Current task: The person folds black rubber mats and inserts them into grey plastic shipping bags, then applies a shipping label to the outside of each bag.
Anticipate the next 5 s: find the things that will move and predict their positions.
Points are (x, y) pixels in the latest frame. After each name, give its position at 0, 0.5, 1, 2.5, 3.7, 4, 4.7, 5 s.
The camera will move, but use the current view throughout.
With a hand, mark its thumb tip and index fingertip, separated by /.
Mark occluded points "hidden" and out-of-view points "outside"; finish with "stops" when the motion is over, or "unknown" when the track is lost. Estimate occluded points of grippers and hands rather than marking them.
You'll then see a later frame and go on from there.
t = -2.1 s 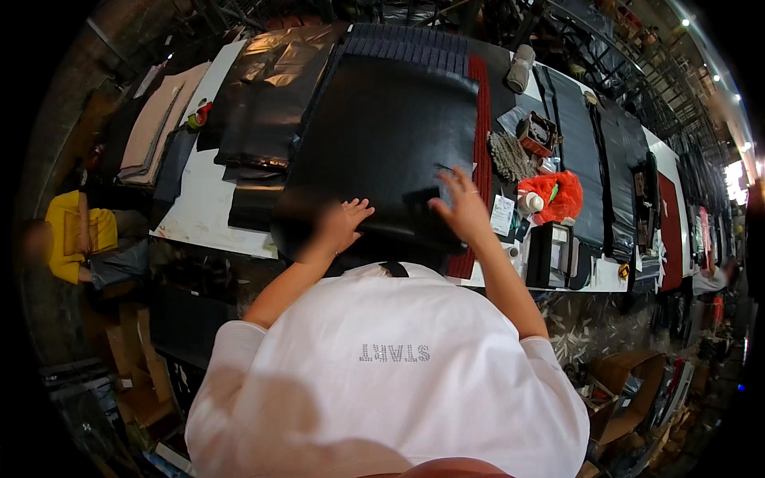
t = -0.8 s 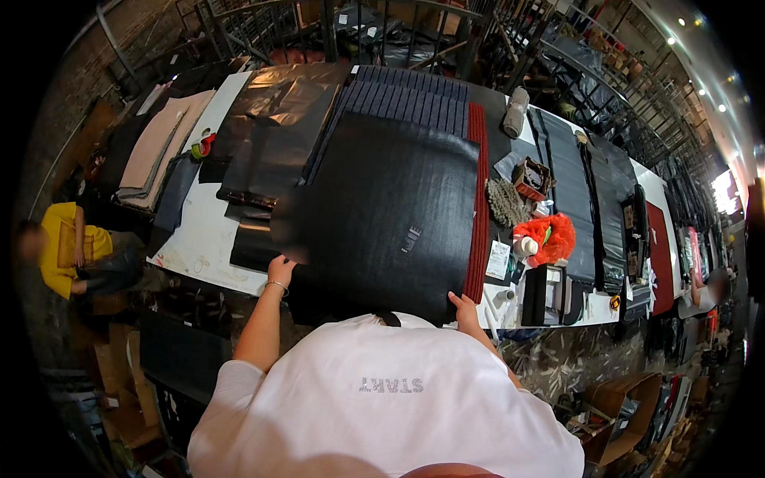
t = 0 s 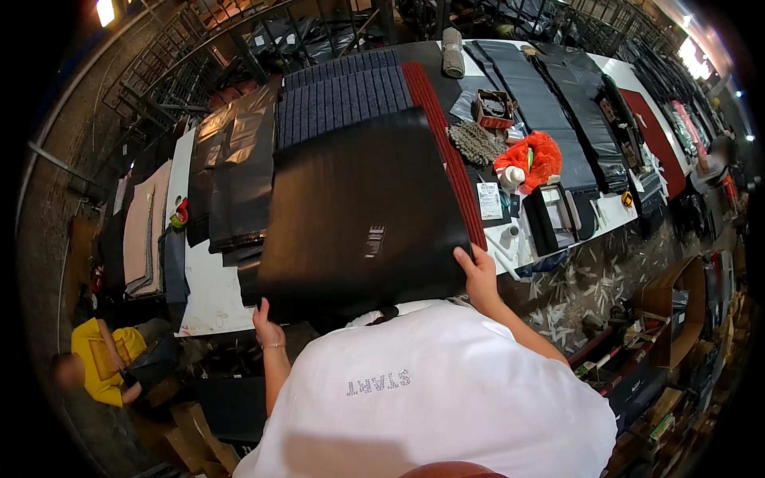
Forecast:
black rubber mat: (361, 213) (365, 228) (367, 228) (361, 275) (350, 247) stops
left hand: (263, 297)/(264, 289) (285, 310)/(287, 304) (305, 303)/(307, 305) (344, 275)/(342, 238) (361, 207)/(346, 187) (360, 206)/(347, 186) unknown
right hand: (456, 250)/(449, 248) (462, 273)/(456, 272) (422, 317)/(405, 280) (401, 268)/(402, 230) (374, 206)/(379, 177) (376, 207)/(380, 174) (377, 213)/(380, 180) (374, 210)/(379, 187)

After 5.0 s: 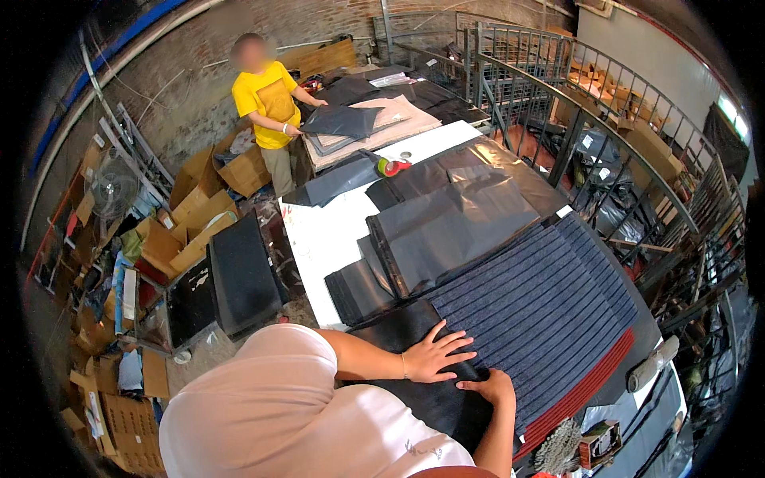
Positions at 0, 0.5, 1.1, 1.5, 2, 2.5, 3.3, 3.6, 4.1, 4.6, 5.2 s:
black rubber mat: (418, 376) (427, 371) (434, 381) (429, 413) (440, 432) (433, 434) (457, 451) (449, 457) (414, 428) (434, 423) (446, 422)
grey plastic shipping bag: (452, 227) (452, 227) (452, 227) (452, 227) (437, 243) (451, 240) (499, 264) (496, 258) (484, 275) (490, 313) (493, 319)
left hand: (455, 375)/(474, 353) (459, 365)/(475, 339) (393, 395)/(425, 389) (372, 423)/(405, 431) (399, 254)/(409, 249) (420, 245)/(429, 241) (453, 301)/(486, 293) (486, 311)/(507, 313) (481, 330)/(504, 338) (420, 314)/(453, 328) (418, 333)/(431, 323)
right hand: (459, 388)/(488, 376) (470, 371)/(497, 359) (469, 374)/(492, 371) (472, 433)/(495, 433) (429, 471)/outside (421, 470)/outside outside outside (426, 467)/(448, 472) (447, 468)/(450, 474) (462, 462)/(462, 469)

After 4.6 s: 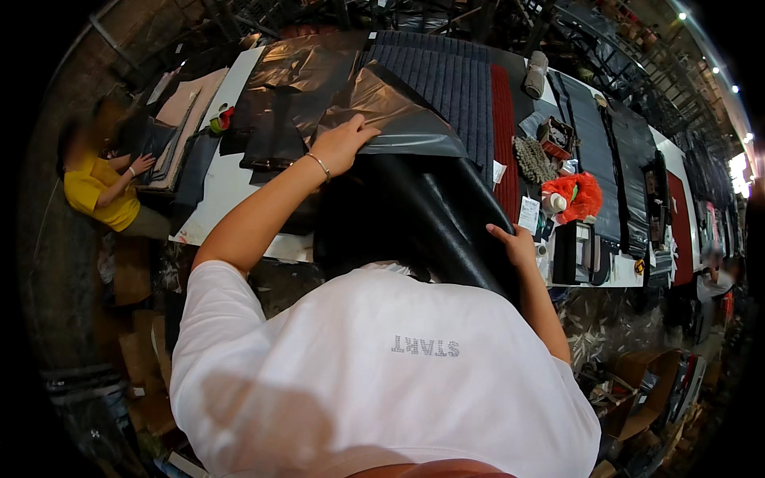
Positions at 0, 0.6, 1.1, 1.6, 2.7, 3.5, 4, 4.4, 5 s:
black rubber mat: (442, 215) (448, 207) (470, 186) (428, 177) hidden hidden hidden hidden hidden
grey plastic shipping bag: (388, 119) (394, 122) (430, 106) (435, 83) (432, 160) stops
left hand: (347, 149)/(377, 132) (359, 167)/(360, 153) (411, 175)/(420, 166) (376, 140)/(374, 144) (368, 230)/(367, 243) (361, 214)/(355, 218) (364, 231)/(361, 230) (359, 237)/(360, 237) (441, 196)/(463, 182)
right hand: (490, 227)/(497, 235) (492, 213)/(499, 224) (503, 151)/(509, 164) (491, 157)/(485, 167) (469, 243)/(470, 236) (491, 243)/(496, 255) (384, 231)/(383, 219) (380, 240)/(387, 236) (500, 305)/(507, 298)

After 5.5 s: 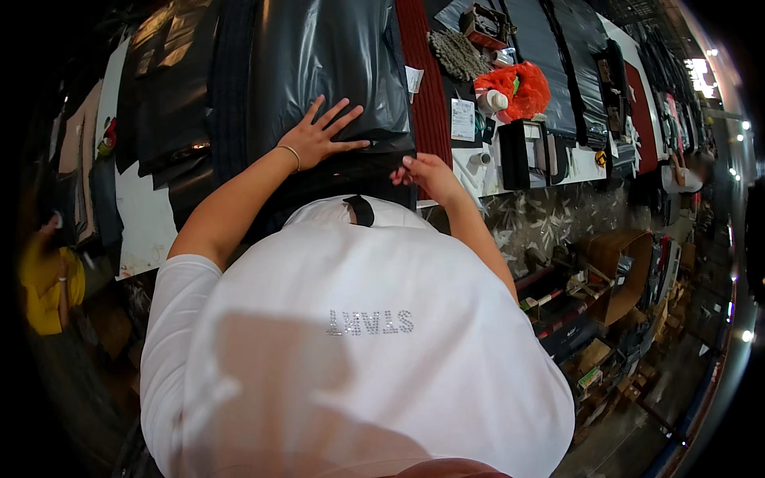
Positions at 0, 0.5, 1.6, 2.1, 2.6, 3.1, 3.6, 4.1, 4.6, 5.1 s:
grey plastic shipping bag: (332, 74) (324, 63) (329, 55) stops
white shipping label: (463, 119) (463, 119) (463, 119) (463, 119) (461, 121) (437, 81) (355, 77) (371, 102) (378, 164) (273, 52)
left hand: (335, 147)/(367, 142) (255, 192)/(271, 174) (324, 137)/(324, 102) (318, 121)/(316, 89) (382, 103)/(388, 71) (332, 64)/(346, 51) (368, 117)/(368, 75) (363, 111)/(366, 86) (381, 148)/(383, 148) (307, 84)/(297, 51)
right hand: (404, 158)/(402, 170) (411, 111)/(404, 119) (356, 162)/(340, 137) (472, 124)/(473, 119) (459, 136)/(480, 130) (441, 101)/(435, 96) (397, 115)/(393, 113) (400, 121)/(398, 121) (396, 158)/(404, 158) (458, 184)/(463, 183)

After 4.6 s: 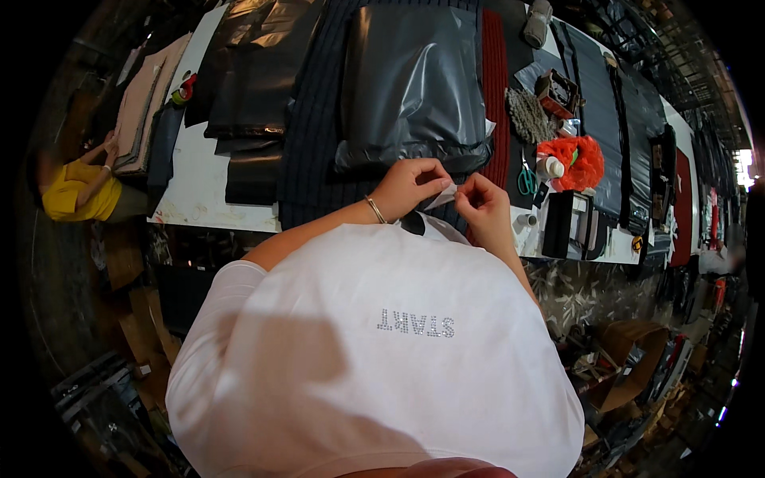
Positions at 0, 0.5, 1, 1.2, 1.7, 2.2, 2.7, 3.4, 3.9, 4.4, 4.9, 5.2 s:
grey plastic shipping bag: (415, 90) (415, 90) (415, 90) (415, 90) (415, 82) (413, 84) (487, 94) hidden hidden hidden hidden hidden
white shipping label: (442, 196) (379, 67) (406, 100) (414, 110) (428, 129) (421, 134) (483, 133) hidden hidden hidden hidden hidden
blue ribbed mat: (313, 125) (313, 125) (313, 125) (313, 125) (313, 125) (313, 125) (313, 125) (313, 125) (313, 125) (313, 125) (419, 107) (401, 118)
left hand: (446, 184)/(447, 185) (396, 106)/(397, 73) (465, 138)/(449, 99) unknown
right hand: (456, 197)/(463, 199) (501, 239)/(505, 240) (497, 230)/(500, 230) (488, 220)/(493, 217) (467, 149)/(471, 149) (448, 154)/(460, 155) (531, 176)/(544, 171) unknown

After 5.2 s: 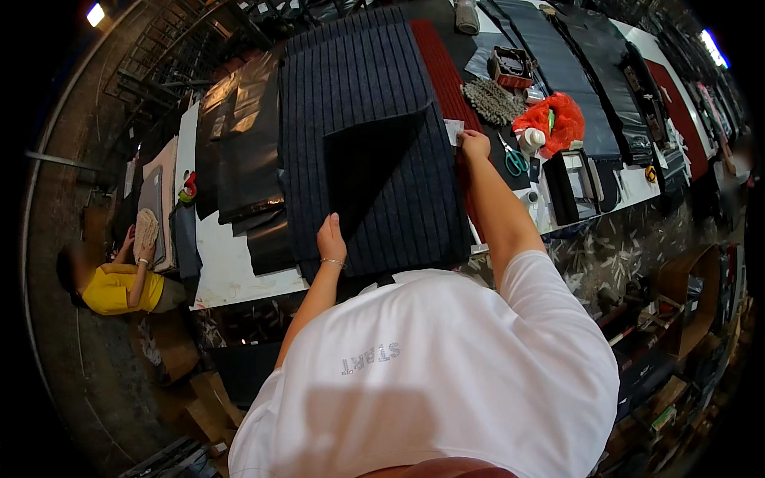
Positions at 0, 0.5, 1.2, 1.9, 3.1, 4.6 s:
blue ribbed mat: (365, 155) (369, 147) (373, 171) (368, 160) (368, 153) (377, 207)
white shipping label: (454, 131) (486, 166) stops
left hand: (334, 213)/(338, 218) (370, 237)/(367, 224) (382, 275)/(397, 237) (340, 242)/(343, 226) (354, 252)/(356, 239) (295, 306)/(303, 279)
right hand: (457, 133)/(457, 135) (491, 188)/(488, 188) (578, 199)/(576, 196) (586, 195)/(586, 195) (468, 234)/(466, 223) (448, 219)/(436, 194)

